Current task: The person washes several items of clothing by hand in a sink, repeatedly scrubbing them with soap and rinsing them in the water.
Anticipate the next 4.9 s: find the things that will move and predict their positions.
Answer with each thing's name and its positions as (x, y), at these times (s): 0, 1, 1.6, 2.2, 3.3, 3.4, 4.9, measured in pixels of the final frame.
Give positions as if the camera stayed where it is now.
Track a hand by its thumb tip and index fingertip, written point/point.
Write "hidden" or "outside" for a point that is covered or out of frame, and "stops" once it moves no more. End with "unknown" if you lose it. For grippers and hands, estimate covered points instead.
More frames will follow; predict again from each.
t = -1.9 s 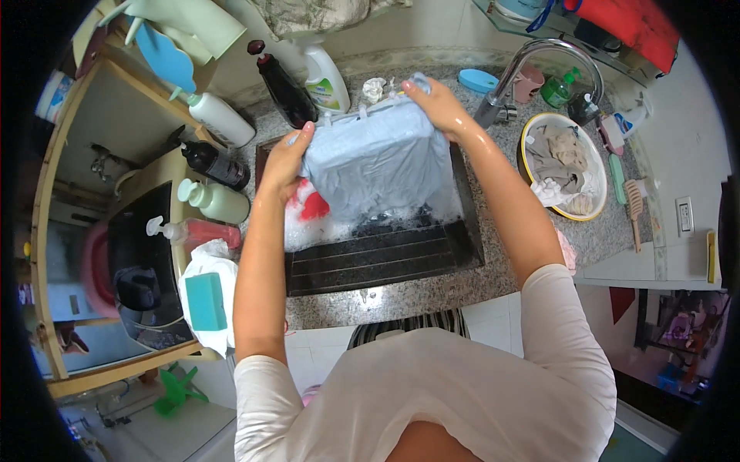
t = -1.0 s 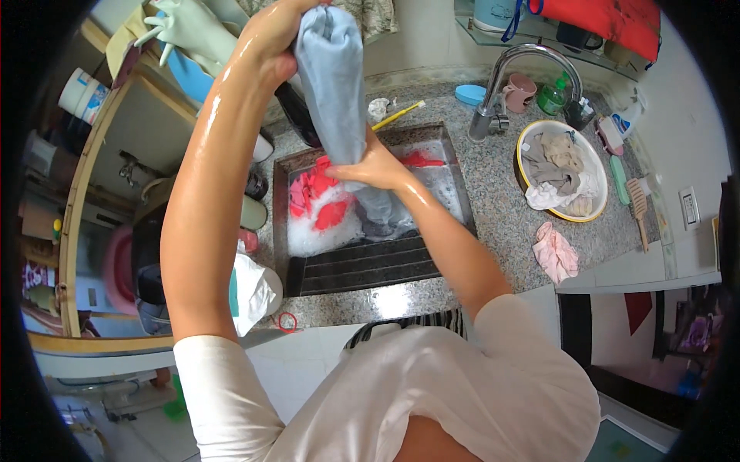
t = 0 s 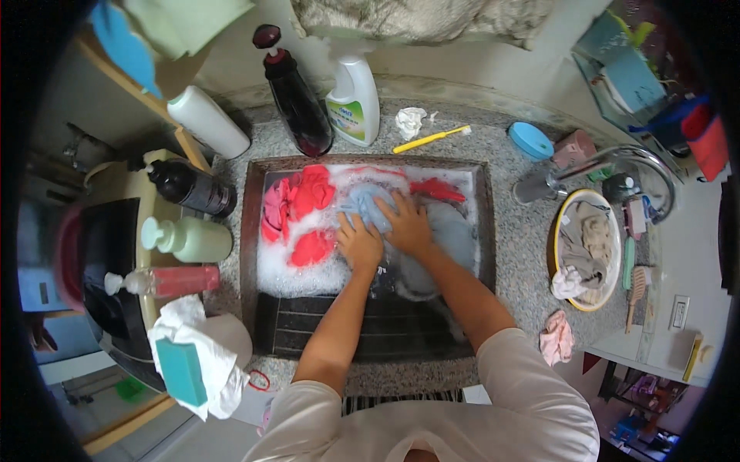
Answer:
light blue garment: (399, 231) (393, 254) (406, 243) (388, 252) (398, 251) stops
left hand: (372, 226)/(351, 214) (346, 218)/(358, 212) (362, 239)/(357, 215) (349, 225)/(352, 219) (345, 202)/(365, 204) (342, 204)/(361, 203) (343, 207)/(355, 207)
right hand: (388, 227)/(380, 198) (357, 229)/(353, 219) (372, 224)/(367, 206) (339, 244)/(338, 229) (327, 281)/(315, 271) (330, 268)/(320, 257) (368, 221)/(372, 206)

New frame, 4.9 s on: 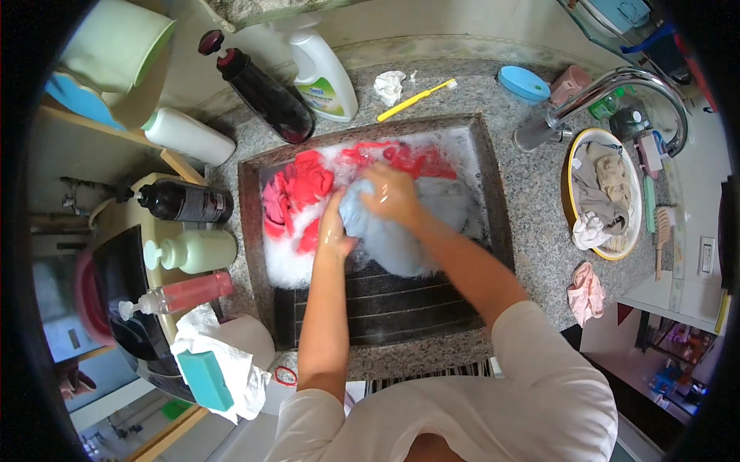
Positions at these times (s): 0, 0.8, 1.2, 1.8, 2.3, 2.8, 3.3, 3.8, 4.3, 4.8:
light blue garment: (399, 225) (383, 224) (391, 228) (398, 222) (382, 228) (399, 231) (386, 226) (389, 226) (399, 227) (391, 229)
left hand: (335, 193)/(349, 190) (318, 185)/(346, 184) (334, 185)/(347, 183) (338, 195)/(348, 187) (330, 196)/(342, 188) (357, 214)/(352, 191) (317, 190)/(341, 186) (340, 210)/(335, 189) (325, 190)/(346, 184) (330, 187)/(351, 183)
right hand: (362, 202)/(363, 186) (328, 275)/(314, 267) (363, 187)/(367, 173) (354, 209)/(349, 203) (332, 206)/(335, 190) (371, 207)/(364, 188) (318, 273)/(304, 260) (377, 203)/(369, 179) (345, 238)/(334, 233) (353, 194)/(353, 175)

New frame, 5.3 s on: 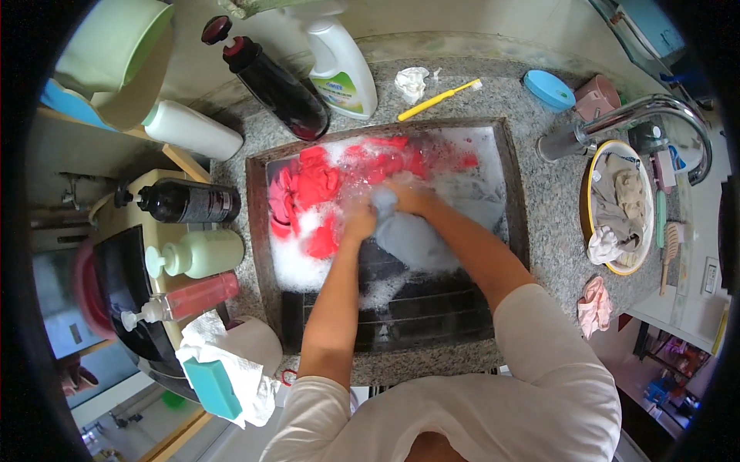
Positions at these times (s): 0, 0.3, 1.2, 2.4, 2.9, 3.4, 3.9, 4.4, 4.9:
light blue garment: (419, 229) (408, 220) (427, 261) (430, 267) (439, 267) (436, 263) (440, 282) stops
left hand: (374, 206)/(368, 185) (343, 183)/(365, 179) (411, 225)/(423, 194) (291, 197)/(300, 189) (369, 275)/(372, 250) (405, 216)/(414, 210) (426, 283)/(436, 262) (428, 283)/(431, 264) (432, 283)/(428, 265)
right hand: (391, 203)/(380, 182) (358, 270)/(340, 264) (433, 239)/(431, 192) (530, 184)/(526, 165) (540, 171)/(529, 150) (466, 260)/(456, 233) (453, 247)/(439, 232) stops

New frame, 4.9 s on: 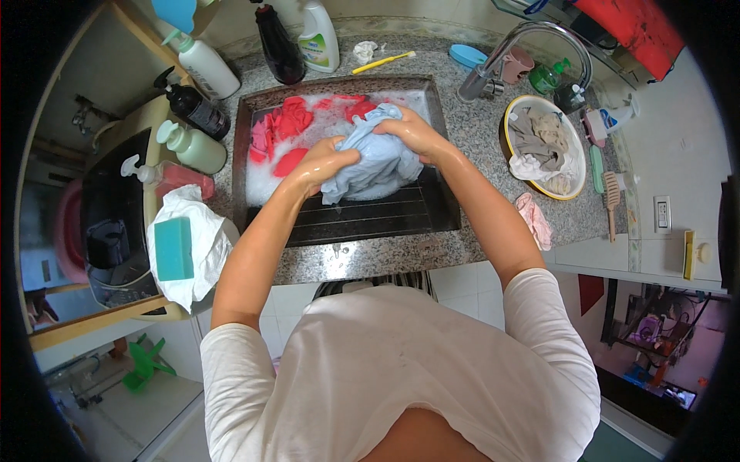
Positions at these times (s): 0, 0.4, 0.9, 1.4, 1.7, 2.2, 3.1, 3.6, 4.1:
light blue garment: (372, 158) (372, 159) (372, 157) (384, 46) (383, 27) (388, 57) outside (335, 56) (353, 147)
left hand: (364, 157)/(363, 154) (363, 159)/(362, 158) (349, 155)/(346, 151) outside unknown
right hand: (376, 128)/(368, 121) (376, 131)/(368, 123) (382, 128)/(377, 117) outside outside outside (398, 42)/(400, 12) (395, 40)/(394, 29) (360, 165)/(344, 133)

